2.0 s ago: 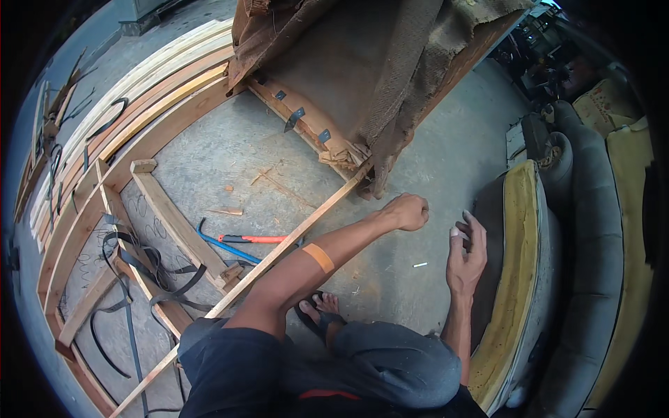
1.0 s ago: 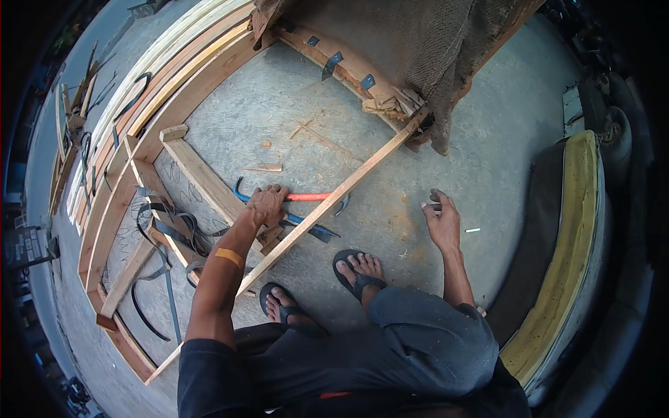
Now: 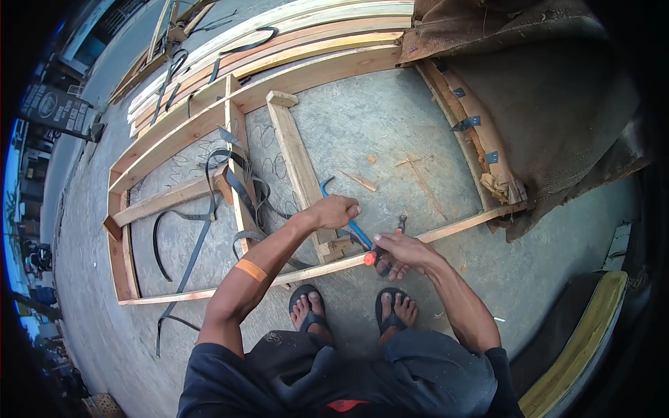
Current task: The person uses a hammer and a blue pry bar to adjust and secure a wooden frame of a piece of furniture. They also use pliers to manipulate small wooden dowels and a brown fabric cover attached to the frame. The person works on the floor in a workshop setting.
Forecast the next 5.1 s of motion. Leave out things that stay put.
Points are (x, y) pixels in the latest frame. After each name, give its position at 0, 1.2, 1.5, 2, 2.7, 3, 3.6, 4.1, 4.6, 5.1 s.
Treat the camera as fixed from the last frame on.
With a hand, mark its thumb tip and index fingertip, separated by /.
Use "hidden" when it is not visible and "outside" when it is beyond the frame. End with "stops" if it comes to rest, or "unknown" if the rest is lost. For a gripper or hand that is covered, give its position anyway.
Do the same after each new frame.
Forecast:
orange-handled claw hammer: (387, 242) (380, 235) (390, 242) (395, 241) (399, 253) (394, 252) (392, 255) (430, 222) (460, 296) (487, 300)
blue pry bar: (352, 225) (351, 220) (352, 229) (355, 233) (307, 229) (317, 272) (324, 270) (337, 251) (426, 271) (416, 282)
brown fabric cover: (549, 110) (549, 110) (549, 110) (549, 110) (549, 110) (549, 110) (549, 110) (549, 110) (549, 110) (562, 156)
left hand: (361, 225)/(357, 220) (347, 219)/(352, 208) (347, 236)/(344, 226) (342, 243)/(338, 238) (308, 253)/(299, 269) (314, 288)/(303, 280) (308, 287)/(307, 275) (317, 280)/(304, 273) (372, 253)/(366, 241) (370, 264)/(373, 257)
right hand: (378, 233)/(374, 249) (386, 243)/(388, 247) (392, 250)/(393, 250) (393, 252)/(394, 254) (393, 247)/(397, 250) (387, 252)/(389, 253) (396, 259)/(395, 256) (422, 278)/(414, 271) (453, 318)/(461, 310) (549, 240)/(551, 235)

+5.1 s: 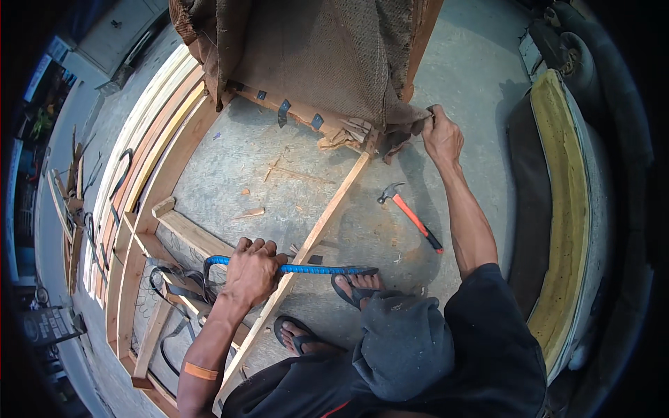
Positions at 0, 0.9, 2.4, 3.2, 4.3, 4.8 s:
orange-handled claw hammer: (411, 215) (411, 215) (407, 214) (565, 158) (399, 148) (397, 130)
blue pry bar: (290, 269) (332, 226) (345, 212) (318, 209) (322, 214) (316, 211)
brown fabric cover: (319, 57) (326, 54) (326, 54) (326, 54) (322, 30) outside
left hand: (281, 273)/(279, 266) (341, 236)/(356, 221) (339, 238)/(321, 261) (307, 234)/(290, 249) (308, 241)/(290, 255) (304, 239)/(288, 250)
right hand: (428, 117)/(429, 111) (360, 250)/(353, 239) (417, 235)/(424, 217) (561, 152)/(557, 153) (377, 158)/(382, 155) (370, 145)/(387, 136)

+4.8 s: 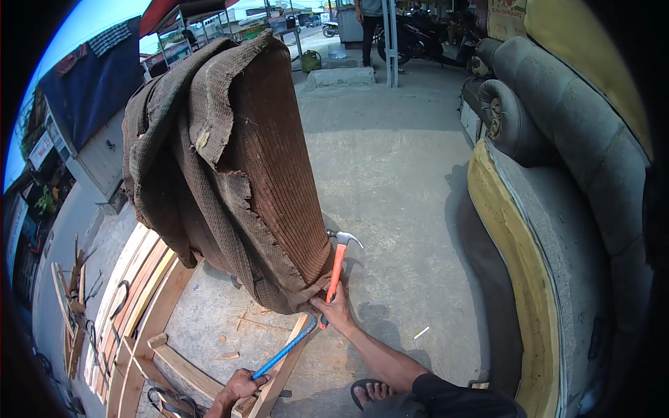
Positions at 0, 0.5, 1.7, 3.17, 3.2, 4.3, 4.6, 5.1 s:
orange-handled claw hammer: (334, 278) (343, 261) (379, 340) (398, 327) (398, 327) (391, 296) (349, 346) (379, 334)
blue pry bar: (278, 356) (275, 355) (273, 357) (310, 361) (309, 364) (306, 365) (305, 367) (305, 384)
brown fabric cover: (225, 172) (229, 169) (245, 252) stops
left hand: (269, 379)/(259, 387) (264, 376)/(262, 377) (264, 376)/(249, 386) (311, 386)/(303, 407) (312, 387)/(303, 408) (313, 390)/(308, 409) (315, 392)/(308, 412) (302, 410)/outside
right hand: (311, 299)/(327, 286) (328, 281)/(336, 271) (385, 343)/(380, 351) (398, 333)/(400, 343) (398, 334)/(401, 344) (398, 299)/(400, 316) (368, 339)/(372, 351) (382, 345)/(388, 347)

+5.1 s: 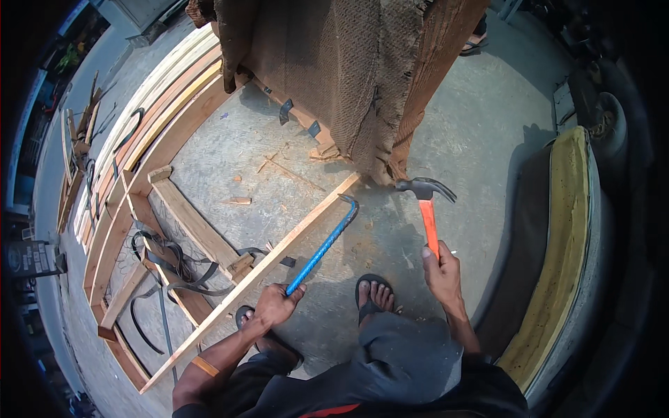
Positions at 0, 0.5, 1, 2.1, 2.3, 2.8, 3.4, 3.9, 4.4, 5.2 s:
orange-handled claw hammer: (432, 236) (453, 199) (429, 226) (407, 266) (389, 257) (353, 244) (349, 263) (401, 202) (379, 236) (391, 228)
blue pry bar: (316, 258) (326, 236) (326, 232) (262, 206) (260, 210) (251, 230) (264, 235) stops
left hand: (303, 289)/(290, 304) (317, 266)/(301, 285) (321, 262)/(303, 281) (255, 214)/(235, 213) (252, 218)/(235, 217) (244, 238)/(226, 237) (252, 246)/(243, 245) (253, 250)/(245, 250) stops
right hand: (425, 249)/(426, 254) (446, 205)/(440, 217) (423, 238)/(421, 248) (404, 281)/(398, 287) (389, 271)/(394, 270) (359, 255)/(369, 248) (367, 271)/(372, 259) (411, 224)/(418, 214) (394, 244)/(404, 231) (390, 242)/(393, 240)

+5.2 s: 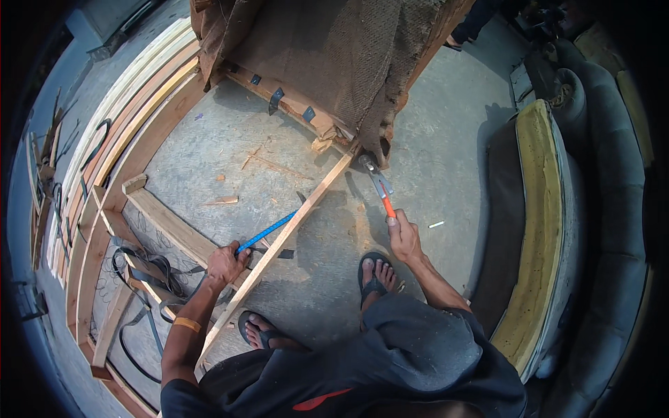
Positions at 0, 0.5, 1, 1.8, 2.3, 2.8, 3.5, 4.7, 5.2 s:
orange-handled claw hammer: (388, 205) (365, 200) (364, 207) (376, 245) (376, 247) (373, 251) (372, 250) (366, 246) (364, 247)
blue pry bar: (261, 235) (260, 236) (259, 236) (291, 176) (301, 177) (305, 168) (296, 164) (289, 187) (300, 168)
left hand: (248, 252)/(237, 253) (248, 251)/(238, 251) (248, 250)/(237, 253) (281, 184)/(259, 184) (288, 183)/(272, 182) (292, 174)/(277, 172) (285, 172)/(263, 170) (273, 204)/(257, 207) (293, 174)/(262, 182)
right hand: (390, 218)/(391, 217) (373, 213)/(380, 208) (375, 222)/(381, 215) (383, 262)/(386, 257) (381, 263)/(384, 260) (378, 266)/(381, 261) (378, 265)/(380, 262) (372, 263)/(374, 259) (369, 263)/(371, 260)

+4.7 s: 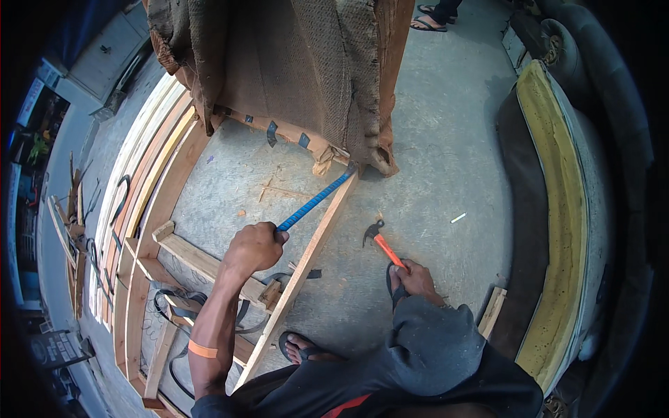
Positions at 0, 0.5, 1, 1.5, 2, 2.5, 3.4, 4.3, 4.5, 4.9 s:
orange-handled claw hammer: (390, 253) (388, 254) (387, 254) (392, 259) (389, 255) (393, 249) (432, 170) (417, 228) (419, 231) (412, 237)
blue pry bar: (297, 215) (299, 199) (308, 211) (301, 200) (310, 224) (317, 226) (320, 230) (316, 227) (310, 224) (315, 231)
left hand: (284, 234)/(272, 239) (292, 206)/(267, 219) (295, 224)/(278, 239) (288, 215)/(272, 223) (300, 243)/(289, 253) (314, 261)/(298, 255) (314, 257)/(298, 244) (308, 248)/(299, 249) (301, 245)/(292, 244) (304, 256)/(299, 248)
right hand: (398, 269)/(401, 264) (395, 270)/(398, 265) (394, 269)/(395, 265) (400, 272)/(402, 269) (397, 269)/(400, 265) (403, 264)/(407, 264) (413, 197)/(399, 210) (409, 249)/(409, 258) (410, 252)/(411, 260) (404, 259)/(405, 266)

